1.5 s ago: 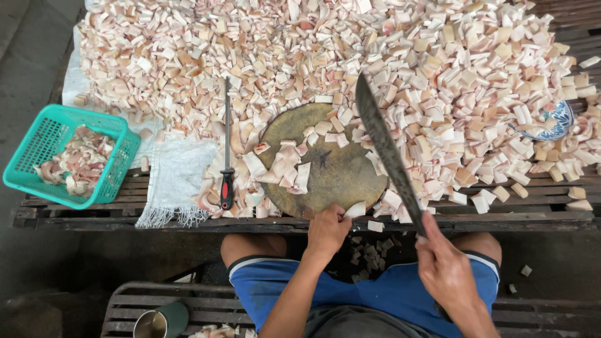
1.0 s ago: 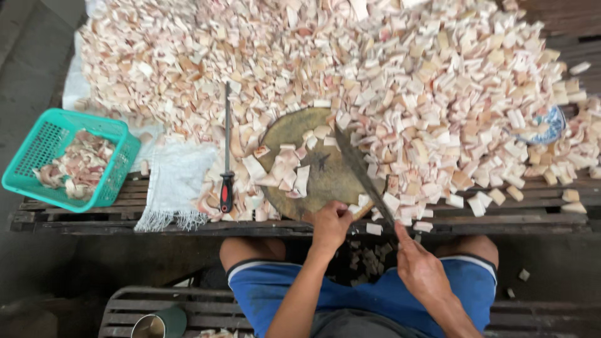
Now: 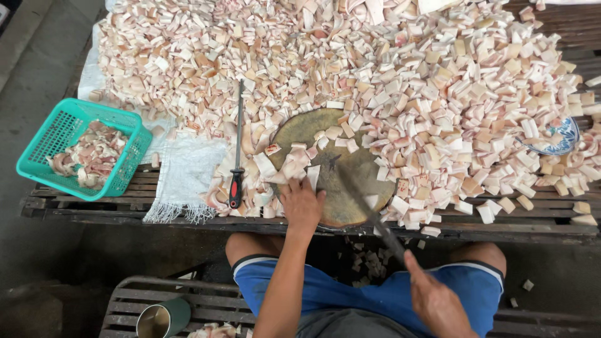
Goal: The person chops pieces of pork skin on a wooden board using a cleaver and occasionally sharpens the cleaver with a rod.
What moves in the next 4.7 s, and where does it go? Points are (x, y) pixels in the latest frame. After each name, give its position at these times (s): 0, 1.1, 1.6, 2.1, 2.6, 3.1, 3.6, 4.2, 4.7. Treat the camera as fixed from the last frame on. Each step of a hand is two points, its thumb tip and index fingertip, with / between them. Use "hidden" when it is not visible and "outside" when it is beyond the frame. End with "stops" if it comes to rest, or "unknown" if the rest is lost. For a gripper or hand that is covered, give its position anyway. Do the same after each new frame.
long dark cleaver: (377, 223) (378, 205) (368, 214) (360, 218) (363, 223) (392, 188) (399, 193) (405, 183) (406, 186)
pork skin strip: (312, 177) (350, 208) (347, 210) (341, 211) hidden hidden hidden hidden hidden
pork skin strip: hidden hidden hidden hidden hidden hidden (303, 164) (367, 199) (358, 205)
left hand: (323, 192)/(307, 181) (344, 224)/(342, 208) (334, 222)/(340, 216) (334, 219)/(336, 216) (285, 175)/(275, 158) (309, 181)/(297, 165) (307, 167)/(304, 162) (347, 216)/(353, 202) (335, 217)/(347, 206)
right hand: (414, 280)/(410, 250) (409, 260)/(406, 228) (401, 270)/(394, 235) (395, 270)/(388, 237) (401, 273)/(395, 242) (418, 238)/(416, 210) (423, 244)/(424, 217) (432, 252)/(439, 225) (433, 252)/(438, 222)

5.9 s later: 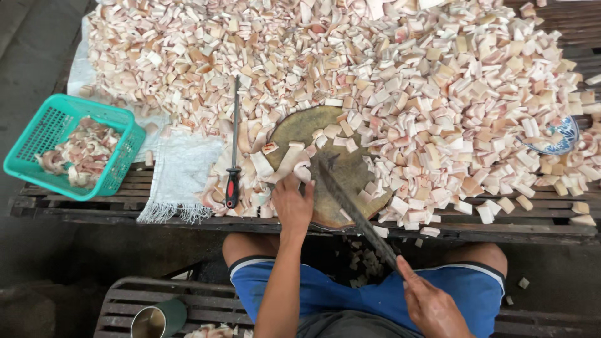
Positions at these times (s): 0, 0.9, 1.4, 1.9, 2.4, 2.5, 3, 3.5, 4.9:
long dark cleaver: (364, 225) (401, 201) (379, 203) (369, 210) (360, 210) (370, 202) (361, 203) (373, 213) (414, 176)
pork skin strip: (302, 172) (359, 209) (354, 209) (348, 210) (346, 209) (346, 208) (340, 210) hidden hidden
pork skin strip: (286, 163) (286, 163) (286, 163) (286, 163) (286, 163) (286, 163) (286, 163) (291, 160) (361, 205)
left hand: (312, 185)/(295, 176) (345, 205)/(348, 209) (345, 211)/(346, 209) (339, 220)/(335, 210) (339, 217)/(336, 211) (339, 217)/(337, 210) (337, 221)/(334, 217) (286, 182)/(278, 168) (346, 224)/(343, 210)
right hand: (406, 287)/(403, 255) (425, 263)/(431, 233) (410, 260)/(406, 228) (402, 266)/(398, 232) (397, 272)/(391, 238) (403, 271)/(402, 238) (398, 271)/(394, 237) (405, 265)/(404, 235) (435, 249)/(445, 226)

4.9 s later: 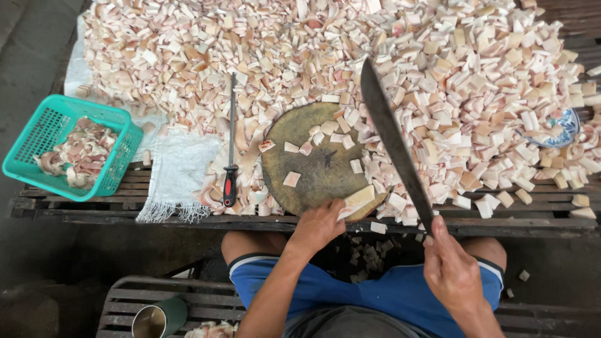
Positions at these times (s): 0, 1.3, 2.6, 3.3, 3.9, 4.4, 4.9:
long dark cleaver: (408, 172) (358, 199) (401, 178) (349, 200) (353, 195) (346, 203) (342, 209)
left hand: (342, 222)/(338, 208) (345, 217)/(335, 206) (320, 229)/(318, 207) (321, 218)/(320, 210) (326, 213)/(321, 209) stops
right hand: (431, 245)/(440, 222) (396, 259)/(389, 224) (407, 247)/(419, 227) (388, 254)/(383, 225) (388, 253)/(383, 221) (384, 260)/(376, 228) (381, 263)/(372, 232)

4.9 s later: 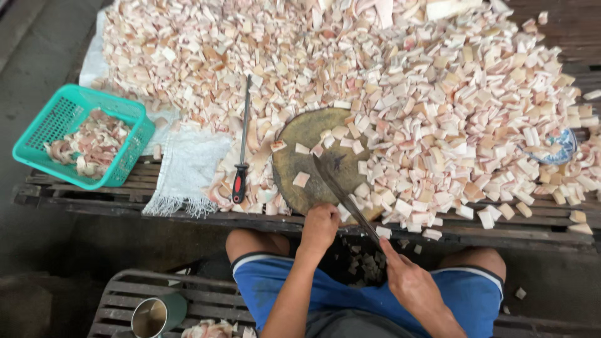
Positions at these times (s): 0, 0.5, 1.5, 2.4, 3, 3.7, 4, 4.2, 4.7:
long dark cleaver: (354, 209) (366, 217) (392, 209) (396, 187) (410, 187) (356, 210) (390, 187) (353, 213) (380, 176)
pork skin strip: hidden (270, 187) (347, 197) (343, 203) (347, 204) (342, 204) (341, 206) (338, 205) hidden
left hand: (338, 208)/(337, 209) (278, 197)/(270, 181) (355, 211)/(352, 190) (319, 214)/(324, 198) (319, 216)/(331, 206) (321, 215)/(330, 207) (321, 215)/(330, 208) (323, 214)/(330, 208) (364, 207)/(347, 185)
right hand: (389, 265)/(383, 234) (399, 262)/(396, 236) (412, 258)/(416, 229) (424, 255)/(433, 227) (423, 253)/(436, 228) (392, 261)/(385, 229) (409, 261)/(416, 234) (387, 265)/(383, 236) (395, 200)/(397, 175)

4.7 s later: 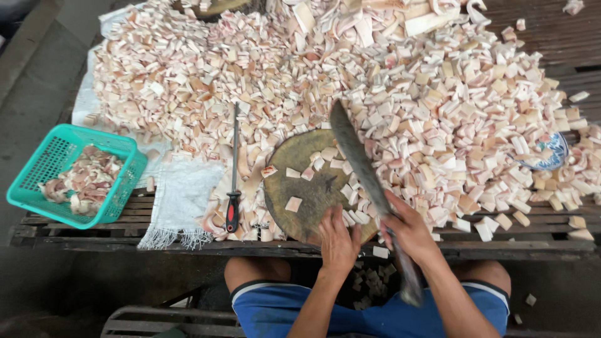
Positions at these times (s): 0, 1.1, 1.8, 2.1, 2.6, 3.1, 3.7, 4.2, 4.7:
long dark cleaver: (375, 191) (292, 173) (292, 173) (292, 173) (306, 173) (329, 162) (329, 156) stops
sharpening rod with red and black handle: (234, 169) (234, 169) (234, 169) (234, 169) (234, 169) (234, 169) (222, 165) (186, 162) (186, 162)
heap of chopped pork skin: (390, 174) (383, 179) (330, 102) (300, 80) (293, 86) hidden hidden hidden hidden
handful of pork skin pieces: hidden hidden hidden hidden hidden (243, 166) (245, 175) (232, 158) (195, 182)
left hand: (357, 228)/(338, 207) (398, 234)/(384, 198) (360, 137)/(323, 117) (322, 109)/(292, 86) (272, 155)/(272, 152) (246, 168)/(236, 171) (244, 177)/(244, 167) (238, 166)/(226, 147) (204, 179)/(198, 174)
right hand: (386, 219)/(386, 193) (375, 198)/(403, 167) (332, 114)/(337, 90) (307, 98)/(306, 60) (313, 184)/(322, 165) (350, 190)/(353, 166) (248, 155)/(242, 141) (247, 152)/(244, 147) (237, 160)/(238, 153)

